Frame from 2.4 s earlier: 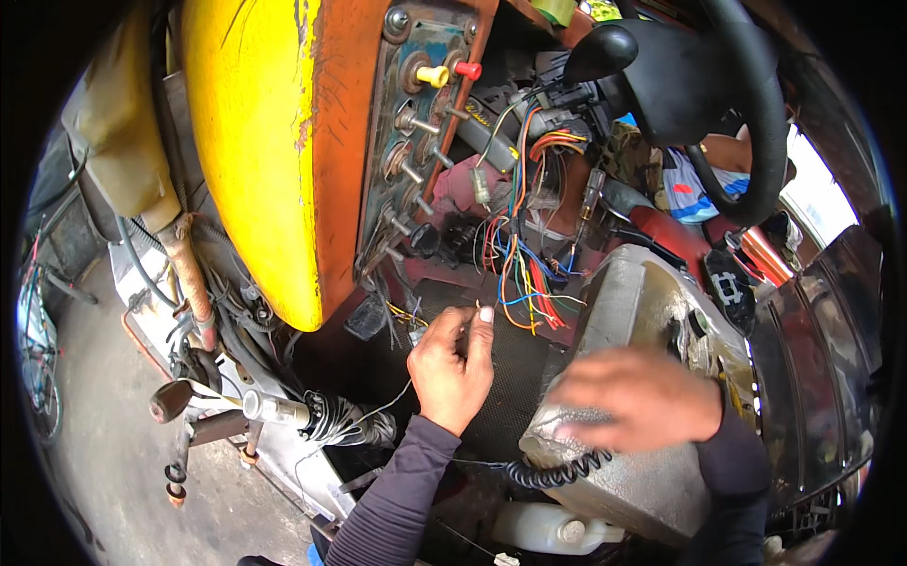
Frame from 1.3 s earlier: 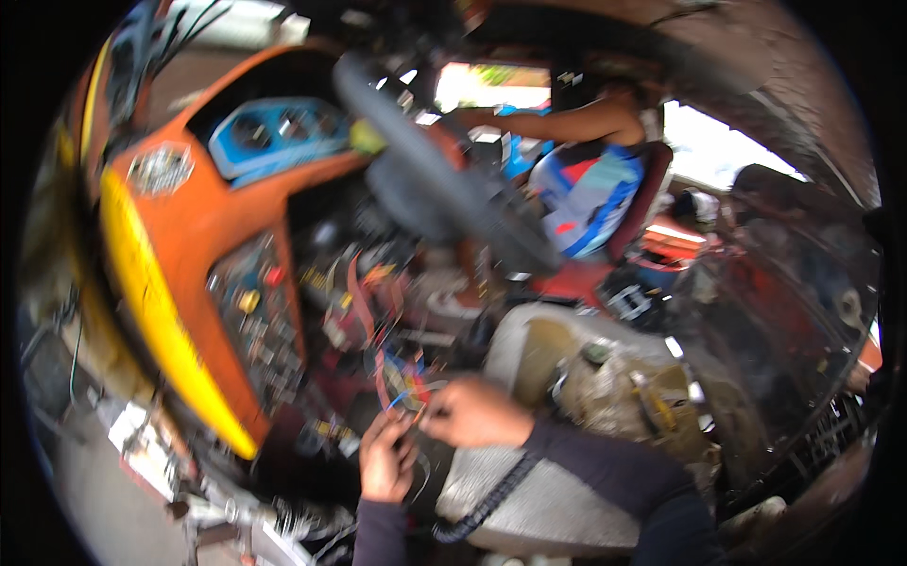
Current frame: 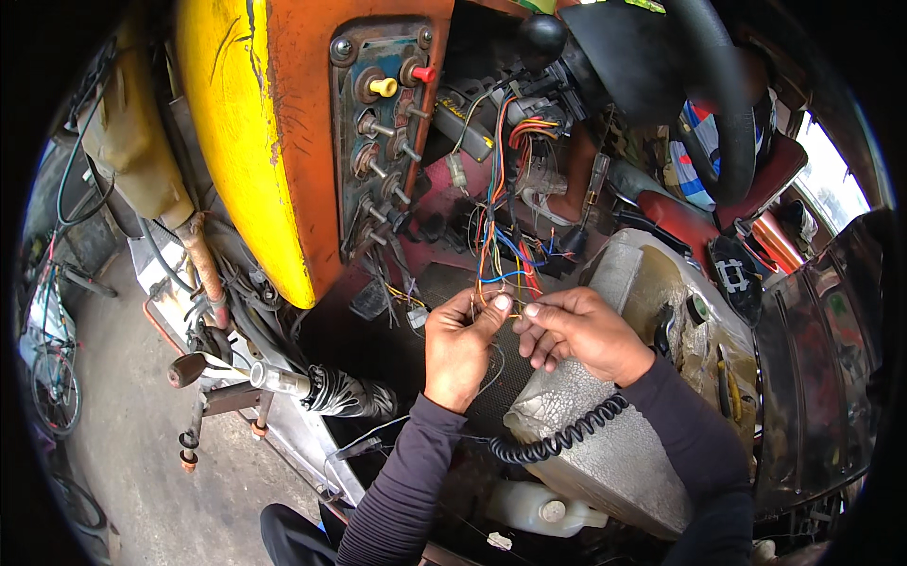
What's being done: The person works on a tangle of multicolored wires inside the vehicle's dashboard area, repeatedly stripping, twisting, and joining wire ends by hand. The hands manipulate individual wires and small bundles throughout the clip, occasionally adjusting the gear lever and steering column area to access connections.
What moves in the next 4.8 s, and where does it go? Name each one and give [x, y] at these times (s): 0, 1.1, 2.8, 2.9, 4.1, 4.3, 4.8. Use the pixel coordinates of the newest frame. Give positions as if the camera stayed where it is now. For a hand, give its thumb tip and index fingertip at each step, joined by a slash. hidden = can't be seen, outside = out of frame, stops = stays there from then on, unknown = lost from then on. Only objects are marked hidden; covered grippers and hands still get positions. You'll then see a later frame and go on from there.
multicolored wire bundle: [503, 262] [506, 258] [500, 257] [523, 257] [495, 251] stops
thin grey wire: [499, 368] [491, 377] [490, 392] stops
left hand: [503, 297]/[509, 292] [492, 301]/[498, 300] [482, 303]/[494, 304] [482, 302]/[495, 304] [497, 299]/[507, 307] [497, 299]/[510, 310] [497, 301]/[511, 316]
right hand: [526, 312]/[519, 327] [543, 320]/[540, 322] [516, 308]/[509, 299] [515, 309]/[508, 298] [522, 314]/[521, 304] [525, 311]/[522, 302] [520, 316]/[516, 310]

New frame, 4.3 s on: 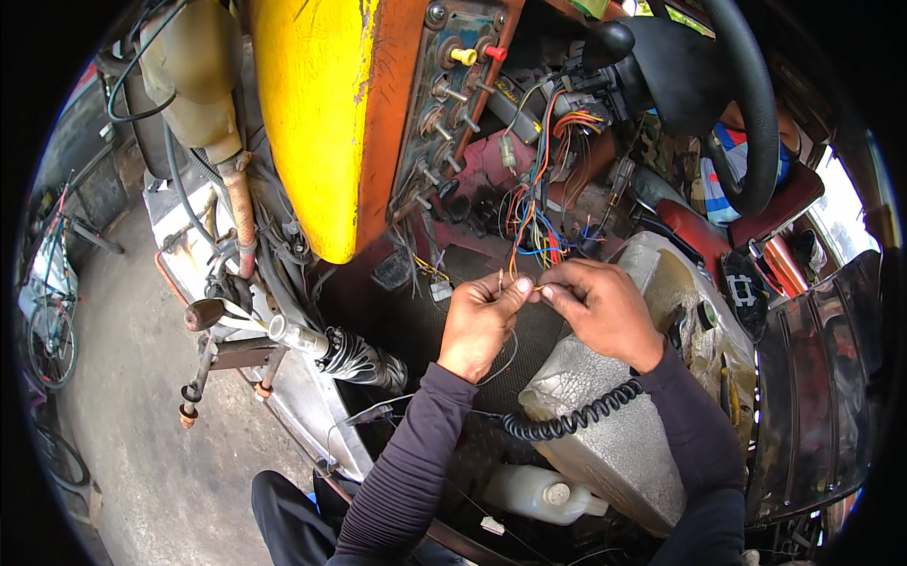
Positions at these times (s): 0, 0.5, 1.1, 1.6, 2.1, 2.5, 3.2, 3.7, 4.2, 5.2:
multicolored wire bundle: [529, 232] [529, 232] [530, 231] [527, 231] [529, 231] [526, 226] [529, 231] [531, 233] [534, 232] [537, 210]
thin grey wire: [510, 361] [512, 366] [515, 361] [517, 361] [523, 365] [521, 362] [518, 356] [513, 361] [382, 396] [390, 379]
left hand: [524, 279]/[534, 291] [525, 280]/[535, 297] [531, 278]/[538, 296] [522, 272]/[529, 294] [526, 276]/[532, 297] [527, 273]/[533, 287] [512, 268]/[518, 286] [504, 269]/[508, 286] [509, 276]/[497, 268] [543, 257]/[547, 249]
right hand: [551, 292]/[548, 284] [546, 297]/[542, 291] [546, 290]/[547, 284] [565, 302]/[555, 280] [553, 306]/[546, 288] [548, 283]/[544, 289] [569, 286]/[571, 282] [534, 318]/[554, 316] [553, 304]/[560, 292] [579, 279]/[569, 253]

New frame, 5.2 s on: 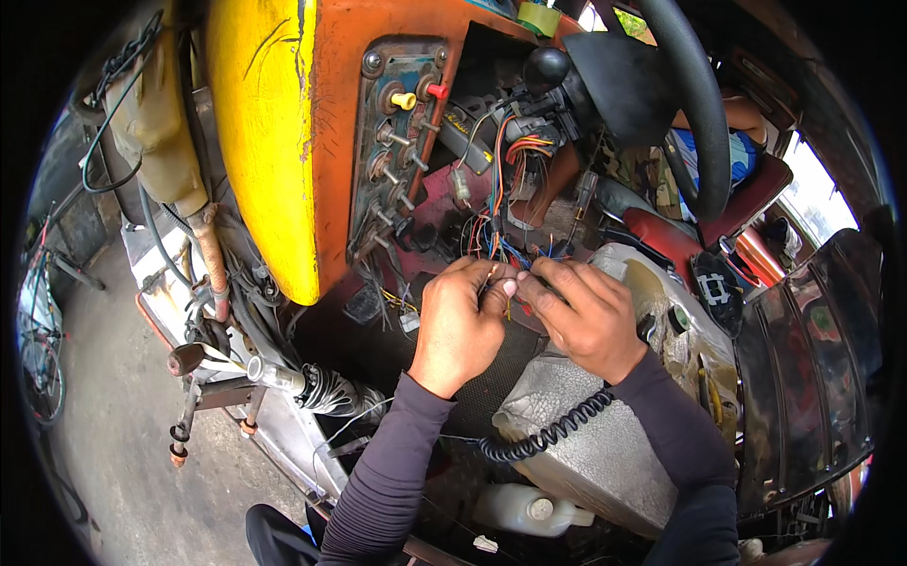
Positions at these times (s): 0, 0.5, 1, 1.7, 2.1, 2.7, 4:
multicolored wire bundle: [493, 238] [498, 239] [509, 236] [512, 231] [516, 238] [511, 244] [497, 245]
left hand: [503, 283]/[507, 275] [508, 289]/[510, 279] [499, 284]/[492, 271] [480, 271]/[472, 254] [503, 283]/[503, 269] [510, 291]/[510, 279] [449, 265]/[450, 257]
right hand: [539, 302]/[527, 278] [529, 293]/[534, 279] [512, 279]/[516, 289] [500, 284]/[508, 297] [552, 299]/[543, 270] [541, 299]/[543, 280] [641, 305]/[659, 302]

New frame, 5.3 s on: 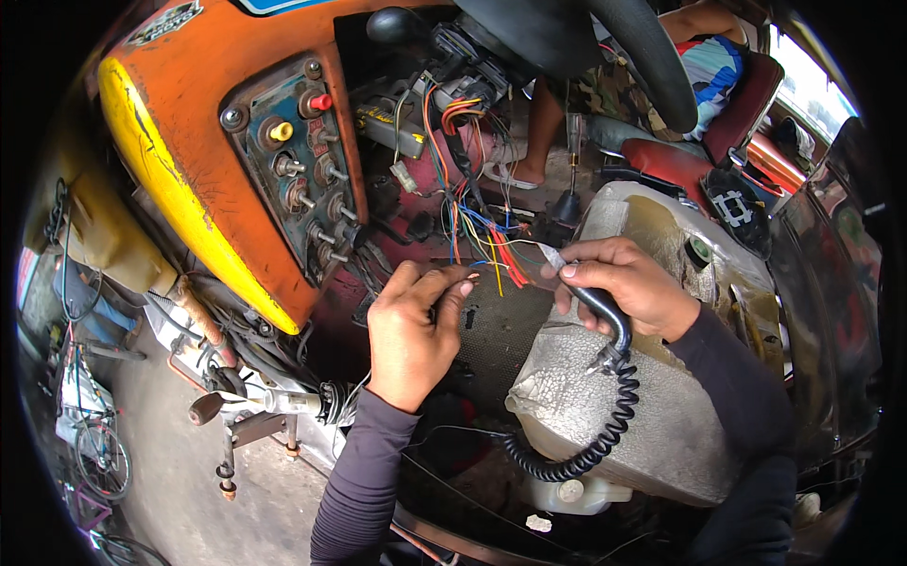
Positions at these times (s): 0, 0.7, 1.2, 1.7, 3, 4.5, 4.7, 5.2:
test light probe with black coiled cord: [618, 355] [613, 364] [607, 234] [558, 187] [554, 386] [642, 336] stops
left hand: [459, 287]/[462, 267] [479, 282]/[483, 256] [470, 271]/[473, 254] [453, 261]/[452, 246] [441, 256]/[439, 243] [429, 256]/[426, 250] [428, 255]/[424, 250] [414, 254]/[415, 251]
right hand: [565, 267]/[546, 273] [549, 283]/[532, 271] [429, 86]/[419, 1] [383, 66]/[410, 10] [473, 316]/[464, 301] [549, 288]/[545, 264] [544, 277]/[535, 256] [556, 263]/[548, 258]

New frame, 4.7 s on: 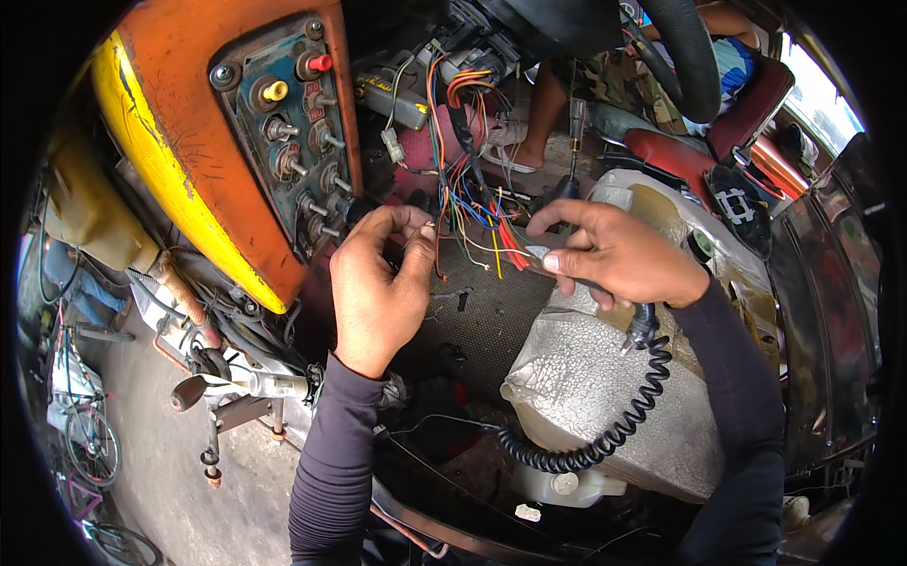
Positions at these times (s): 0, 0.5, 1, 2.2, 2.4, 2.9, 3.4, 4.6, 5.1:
test light probe with black coiled cord: [645, 325] [653, 325] [647, 323] [670, 320] [671, 320] [672, 319] [674, 317] [684, 316] [685, 310]
left hand: [425, 232]/[421, 227] [411, 231]/[411, 227] [394, 220]/[402, 216] [387, 211]/[398, 204] [383, 210]/[396, 202] [387, 205]/[399, 202] [393, 196]/[411, 200] [382, 212]/[395, 209] [386, 208]/[399, 206]
right hand: [547, 260]/[538, 238] [561, 246]/[552, 241] [564, 249]/[551, 244] [579, 253]/[563, 251] [578, 254]/[562, 249] [577, 253]/[562, 249] [582, 249]/[568, 246] [594, 243]/[576, 239] [590, 237]/[576, 234]

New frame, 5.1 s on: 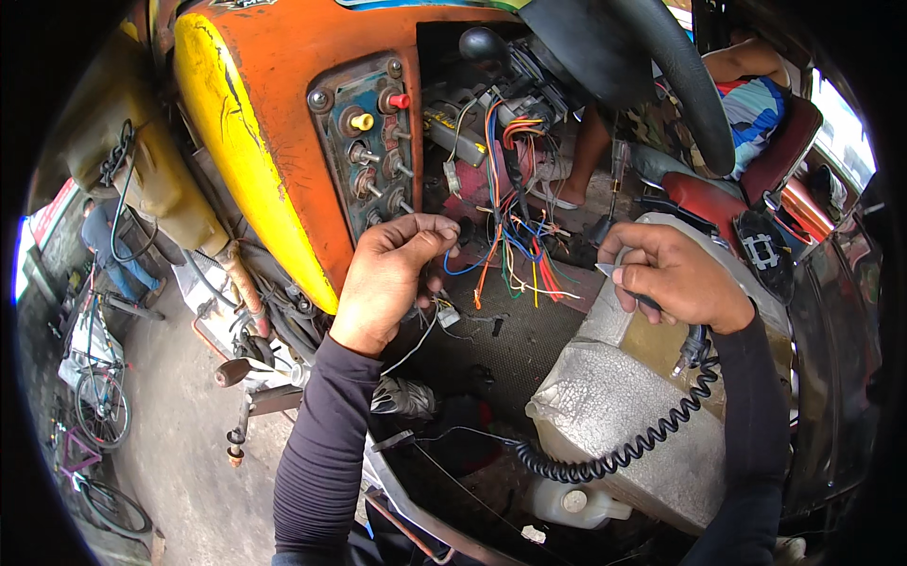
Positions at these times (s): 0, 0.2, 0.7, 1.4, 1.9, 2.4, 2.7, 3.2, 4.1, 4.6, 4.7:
test light probe with black coiled cord: [697, 345] [698, 346] [684, 307] [598, 241] [606, 244] [573, 426] [583, 403] [583, 396] [639, 385] stops
right hand: [618, 275]/[606, 271] [621, 276]/[607, 272] [600, 165]/[579, 95] [467, 63]/[464, 26] [457, 74]/[477, 7] [508, 339]/[503, 287] [505, 324]/[497, 284] [502, 317]/[498, 297] [559, 311]/[538, 267] [558, 316]/[541, 287] [558, 314]/[538, 288]

